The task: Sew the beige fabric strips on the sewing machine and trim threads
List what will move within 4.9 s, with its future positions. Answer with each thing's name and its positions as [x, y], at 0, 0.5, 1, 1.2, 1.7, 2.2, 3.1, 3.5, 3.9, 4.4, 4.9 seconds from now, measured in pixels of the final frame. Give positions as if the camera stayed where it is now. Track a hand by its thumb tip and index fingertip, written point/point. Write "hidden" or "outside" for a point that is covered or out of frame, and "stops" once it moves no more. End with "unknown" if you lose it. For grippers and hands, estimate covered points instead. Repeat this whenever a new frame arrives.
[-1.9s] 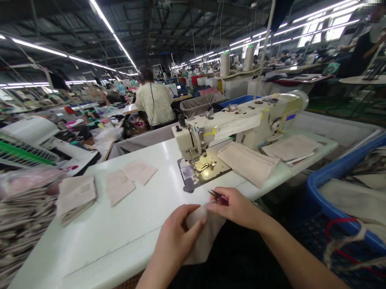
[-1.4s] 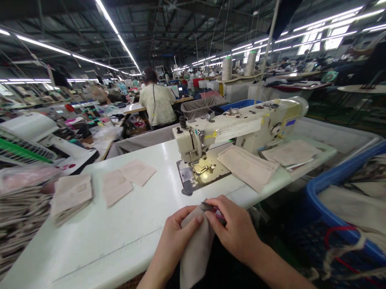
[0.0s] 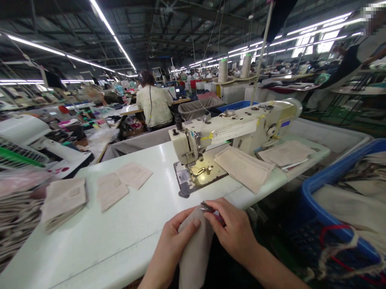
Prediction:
beige fabric piece with patch: [196, 249] [199, 250] [200, 250] [200, 249] [199, 246] [201, 248] [204, 248] [204, 249] [201, 248] [206, 250] [203, 253]
thread snips: [210, 210] [212, 209] [212, 209] [207, 208] [213, 207] [207, 209] [213, 209] [208, 209] [214, 211] [216, 208] [217, 216]
left hand: [201, 218]/[202, 208] [204, 219]/[205, 208] [204, 220]/[204, 209] [203, 221]/[204, 209] [201, 220]/[202, 207] [204, 217]/[204, 208] [207, 217]/[210, 210] [209, 220]/[211, 214] [204, 217]/[204, 206] [210, 221]/[210, 211] [212, 223]/[214, 218]
right hand: [209, 213]/[206, 206] [210, 212]/[207, 205] [210, 213]/[207, 206] [211, 213]/[207, 209] [212, 211]/[209, 204] [212, 213]/[207, 209] [212, 213]/[208, 205] [213, 214]/[208, 208] [214, 214]/[209, 208] [218, 211]/[213, 206] [215, 216]/[211, 216]

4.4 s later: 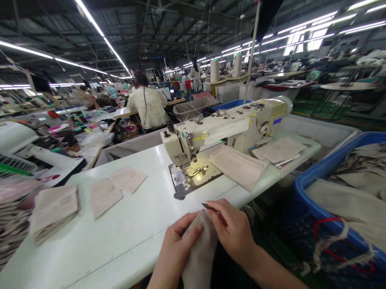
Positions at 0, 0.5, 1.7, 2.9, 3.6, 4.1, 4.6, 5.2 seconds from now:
thread snips: [210, 209] [211, 217] [217, 208] [215, 215] [233, 192] [225, 201] [215, 212] [228, 203]
right hand: [212, 212]/[207, 207] [209, 217]/[206, 218] [211, 207]/[211, 205] [207, 213]/[205, 214] [222, 192]/[224, 199] [214, 203]/[213, 202] [208, 213]/[208, 216] [219, 197]/[224, 208]

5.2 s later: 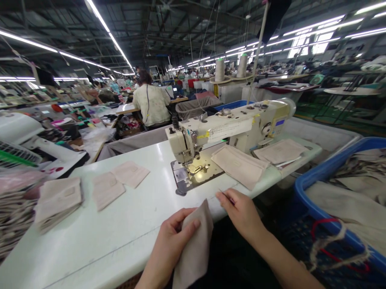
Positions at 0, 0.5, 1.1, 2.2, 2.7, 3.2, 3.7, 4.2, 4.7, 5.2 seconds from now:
beige fabric piece with patch: [195, 247] [198, 252] [199, 252] [202, 250] [203, 241] [201, 224] [206, 227] [201, 232] [200, 227] [202, 229]
thread snips: [229, 200] [215, 212] [223, 203] [213, 213] [226, 203] [229, 200] [227, 203] [227, 208] [225, 208] [224, 203]
left hand: [201, 220]/[202, 213] [203, 221]/[206, 219] [205, 224]/[203, 226] [203, 221]/[206, 217] [200, 219]/[197, 220] [192, 220]/[195, 214] [210, 236]/[197, 207] [184, 210]/[200, 208] [199, 217]/[202, 212] [201, 218]/[204, 213]
right hand: [220, 194]/[226, 204] [207, 213]/[207, 215] [214, 201]/[212, 203] [208, 214]/[208, 216] [215, 197]/[221, 208] [218, 196]/[214, 203] [212, 206]/[212, 209] [212, 211]/[211, 216] [213, 205]/[210, 205] [217, 203]/[216, 205]

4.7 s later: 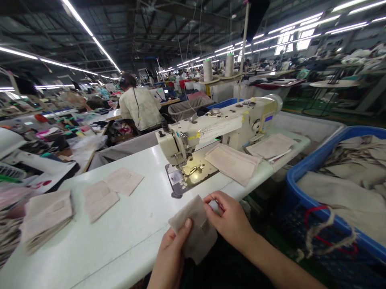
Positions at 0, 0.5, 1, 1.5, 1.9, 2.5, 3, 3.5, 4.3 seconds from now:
beige fabric piece with patch: [196, 229] [198, 230] [182, 229] [204, 237] [204, 235] [204, 238] [205, 239] [207, 242] [79, 273]
thread snips: [220, 207] [218, 202] [261, 176] [246, 206] [230, 212] [228, 203] [225, 209] [225, 203] [164, 223]
left hand: [194, 219]/[198, 213] [196, 220]/[200, 214] [172, 217]/[175, 206] [195, 220]/[200, 213] [201, 224]/[206, 217] [198, 225]/[205, 218] [200, 228]/[206, 222] [200, 229]/[206, 223] [69, 265]/[71, 242]
right hand: [208, 206]/[205, 206] [212, 203]/[211, 205] [250, 180]/[253, 185] [231, 198]/[230, 205] [214, 209]/[214, 212] [221, 198]/[224, 208] [216, 203]/[216, 209] [219, 197]/[218, 203] [170, 221]/[155, 221]

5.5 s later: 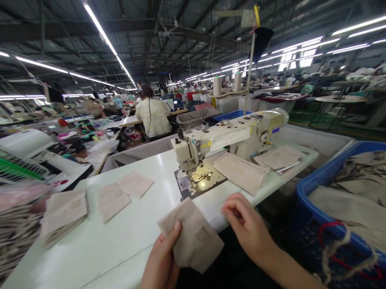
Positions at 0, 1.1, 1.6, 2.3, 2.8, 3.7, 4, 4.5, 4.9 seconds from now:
beige fabric piece with patch: [193, 236] [199, 216] [196, 215] [195, 211] stops
thread snips: [238, 216] [233, 230] [222, 232] [219, 231] [218, 230] [219, 231] [218, 231] [217, 230] [215, 228]
left hand: [184, 222]/[186, 213] [193, 183]/[189, 187] [190, 183]/[189, 187] [187, 181]/[186, 185] stops
right hand: [227, 208]/[228, 217] [221, 228]/[220, 229] [225, 228]/[215, 227] [224, 228]/[213, 224] [222, 226]/[213, 224] [221, 227]/[214, 225] stops

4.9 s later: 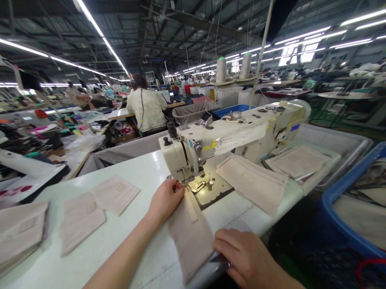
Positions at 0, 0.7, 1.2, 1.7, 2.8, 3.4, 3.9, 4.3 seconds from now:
beige fabric piece with patch: [191, 233] [194, 235] [195, 233] [194, 228] [182, 206] [182, 204] [181, 203] [180, 199]
thread snips: [221, 262] [223, 272] [220, 267] [217, 257] [211, 242] [210, 240] [209, 237] [207, 232]
left hand: [182, 187]/[181, 193] [193, 221]/[199, 207] [193, 219]/[199, 206] [191, 213]/[197, 202] [194, 235]/[202, 226] [188, 242]/[202, 227] [189, 239]/[200, 224] [190, 234]/[200, 221]
right hand: [227, 262]/[217, 256] [231, 269]/[211, 253] [225, 265]/[209, 251] [221, 255]/[208, 244] [215, 242]/[203, 230] [214, 240]/[202, 228] [213, 236]/[201, 226] [211, 231]/[200, 223]

